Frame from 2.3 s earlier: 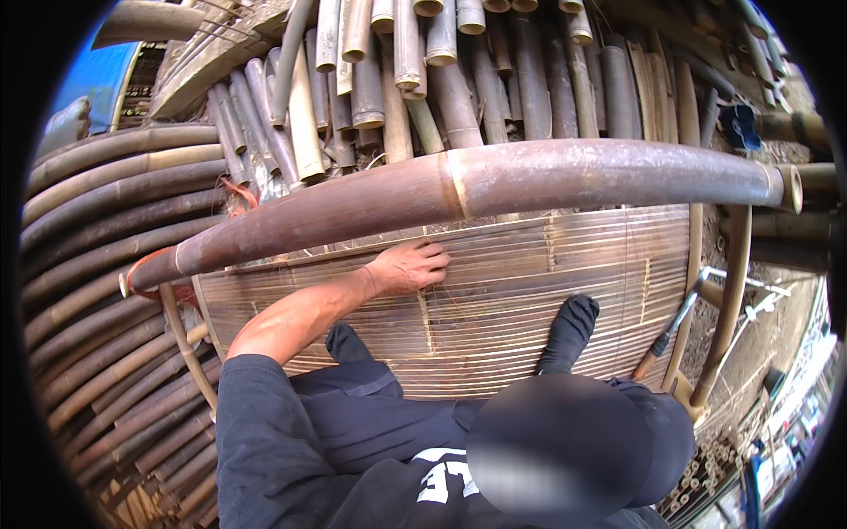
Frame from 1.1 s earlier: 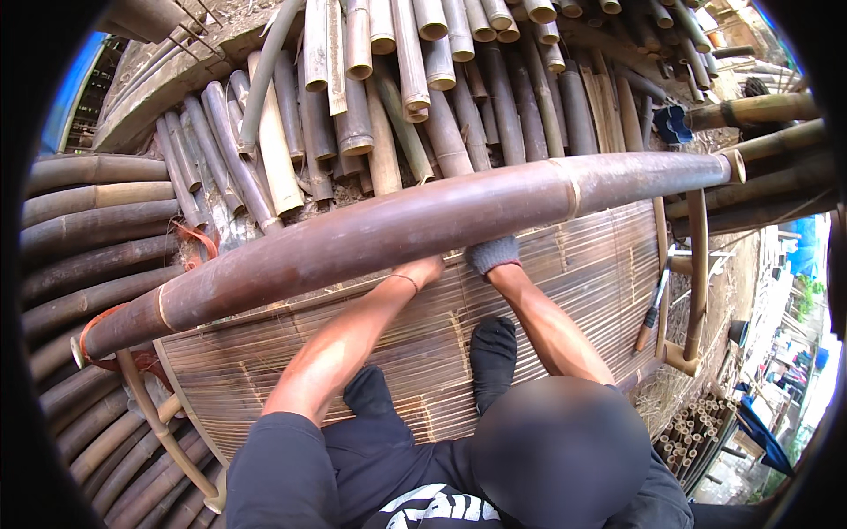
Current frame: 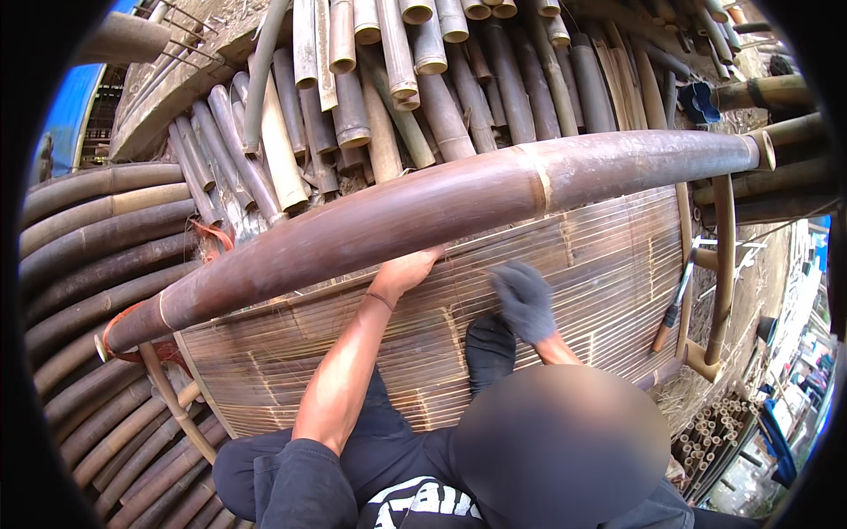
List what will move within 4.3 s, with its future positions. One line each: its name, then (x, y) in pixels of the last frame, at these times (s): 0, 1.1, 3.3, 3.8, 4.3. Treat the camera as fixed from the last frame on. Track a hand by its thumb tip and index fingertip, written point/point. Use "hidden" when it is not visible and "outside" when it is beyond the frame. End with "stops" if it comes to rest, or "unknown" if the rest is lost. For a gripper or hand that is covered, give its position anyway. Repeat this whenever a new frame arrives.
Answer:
left hand: (444, 248)/(440, 243) (448, 251)/(440, 239) (461, 328)/(465, 332) (341, 279)/(339, 275) (334, 249)/(333, 238)
right hand: (501, 280)/(498, 276) (473, 267)/(483, 269) (395, 294)/(400, 305) (503, 235)/(501, 238) (370, 239)/(372, 226)

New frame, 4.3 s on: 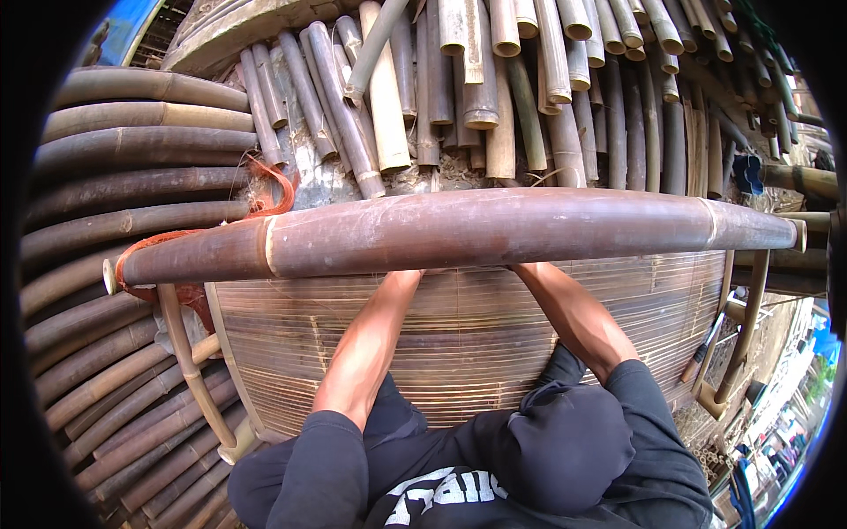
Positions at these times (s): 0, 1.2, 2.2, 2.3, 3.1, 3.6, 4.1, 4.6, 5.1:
left hand: (441, 224)/(438, 213) (458, 259)/(450, 259) (453, 255)/(450, 250) (455, 254)/(451, 249) (451, 256)/(444, 240) (365, 347)/(368, 339) (282, 288)/(283, 282) (307, 298)/(304, 291) (266, 259)/(265, 251)
right hand: (488, 224)/(489, 212) (628, 359)/(632, 359) (499, 268)/(501, 265) (497, 267)/(501, 259) (496, 297)/(499, 302) (685, 341)/(692, 337) (455, 324)/(450, 298) (288, 320)/(294, 280) (352, 274)/(363, 279)

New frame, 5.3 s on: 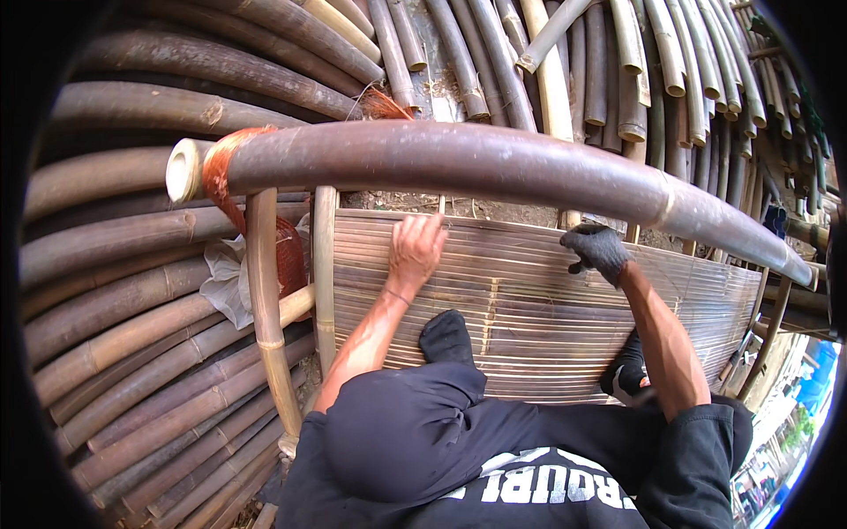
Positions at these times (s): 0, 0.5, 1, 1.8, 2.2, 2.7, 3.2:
left hand: (445, 232)/(440, 216) (406, 226)/(395, 208) (415, 199)/(410, 185) (436, 226)/(442, 220) (429, 216)/(428, 205) (436, 217)/(433, 203) (437, 221)/(436, 212)
right hand: (567, 238)/(566, 243) (627, 278)/(631, 268) (471, 210)/(477, 190) (456, 255)/(465, 252) (693, 410)/(698, 412) (535, 268)/(531, 233) (475, 214)/(480, 198)

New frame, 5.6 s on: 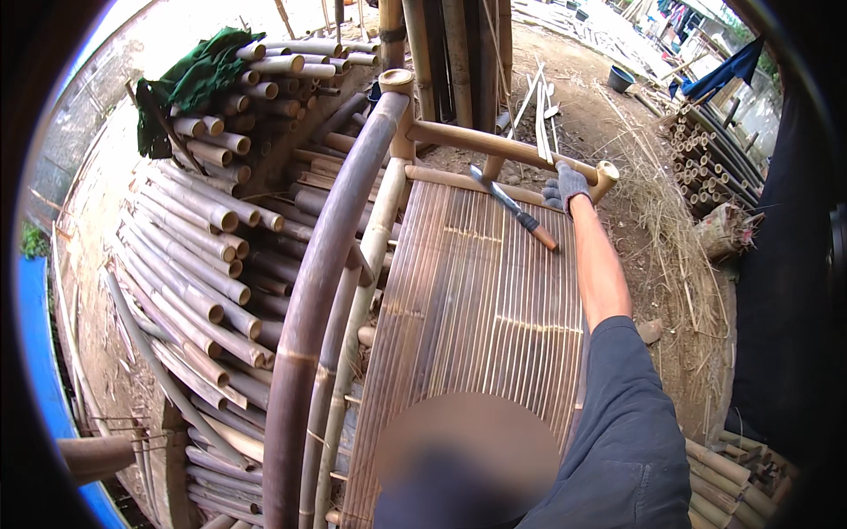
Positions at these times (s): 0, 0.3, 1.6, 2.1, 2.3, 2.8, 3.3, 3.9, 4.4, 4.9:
long dark bamboo strip: (541, 122) (536, 116) (448, 252) (413, 369) (404, 384) (400, 407) (407, 409) (409, 394) (385, 285) (297, 233)
long bamboo strip with pale underside: (547, 127) (541, 121) (458, 251) (437, 359) (430, 380) (423, 395) (429, 397) stops
left hand: (306, 511)/(300, 511) (282, 505)/(277, 507) (443, 337)/(447, 349) (376, 504)/(358, 492) (376, 513)/(361, 502) (392, 512)/(393, 509) (392, 514)/(387, 511) (391, 516)/(380, 516) outside/(246, 525) unknown
right hand: (561, 159)/(553, 173) (550, 158)/(542, 162) (410, 412)/(404, 402) (441, 316)/(430, 319) (438, 322)/(433, 333) (414, 382)/(406, 381) (436, 377)/(433, 379) (442, 296)/(429, 295) (199, 164)/(213, 160) (441, 346)/(467, 334)

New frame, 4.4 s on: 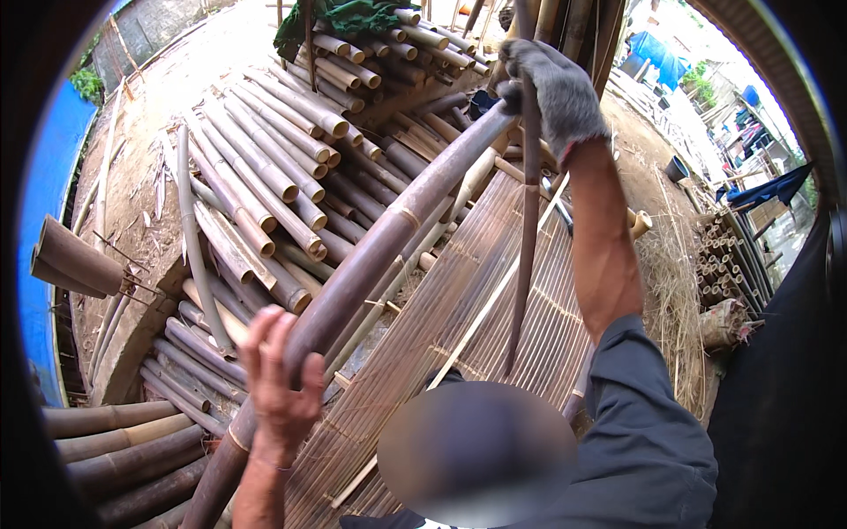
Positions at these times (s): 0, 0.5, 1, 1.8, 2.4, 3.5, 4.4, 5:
long dark bamboo strip: (531, 165) (504, 113) (458, 268) (480, 276) (439, 317) (333, 415) (356, 403) (368, 383)
long bamboo strip with pale underside: (483, 315) (483, 315) (483, 315) (485, 319) (449, 326) (352, 413) (378, 407) (391, 393)
left hand: (316, 357)/(290, 317) (167, 285)/(147, 194) (299, 408)/(279, 398) (427, 408)/(402, 407) (392, 405)/(388, 413) (280, 480)/(266, 473) (310, 464)/(287, 462) (340, 450)/(310, 445)
right hand: (525, 50)/(508, 53) (547, 215)/(557, 223) (575, 202)/(593, 183) (502, 266)/(505, 271) (463, 268)/(459, 274) (458, 245)/(447, 244) (410, 293)/(410, 299) (408, 306)/(409, 296)

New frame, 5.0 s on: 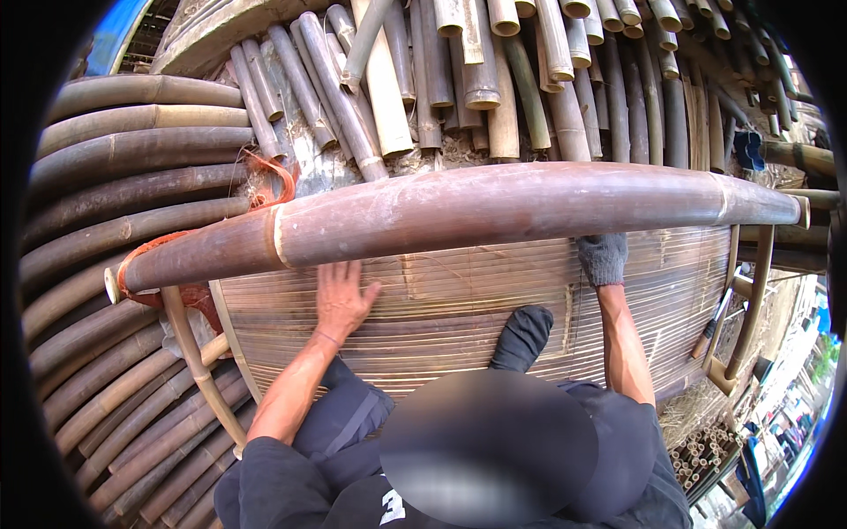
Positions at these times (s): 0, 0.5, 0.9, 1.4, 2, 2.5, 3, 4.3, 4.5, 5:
long dark bamboo strip: (470, 254) (480, 248) (496, 249) (543, 241) (510, 235) (481, 230) (503, 234) (518, 228) (507, 233) hidden
long bamboo strip with pale underside: (470, 268) (477, 262) (500, 254) (500, 254) (500, 254) (500, 254) (500, 254) (606, 360) (579, 354) (579, 354)
left hand: (374, 282)/(348, 253) (393, 279)/(370, 248) (384, 243)/(373, 229) (376, 243)/(359, 232) (381, 245)/(372, 249) (412, 245)/(394, 231) (394, 249)/(385, 230) (540, 276)/(534, 250) (432, 234)/(425, 222) (424, 248)/(414, 230)
right hand: (577, 229)/(587, 221) (580, 218)/(586, 207) (572, 218)/(579, 199) (611, 221)/(620, 217) (619, 226)/(631, 215) (626, 237)/(628, 225) (636, 230)/(635, 224) (711, 341)/(711, 344) (695, 310)/(694, 303) (624, 230)/(627, 226)

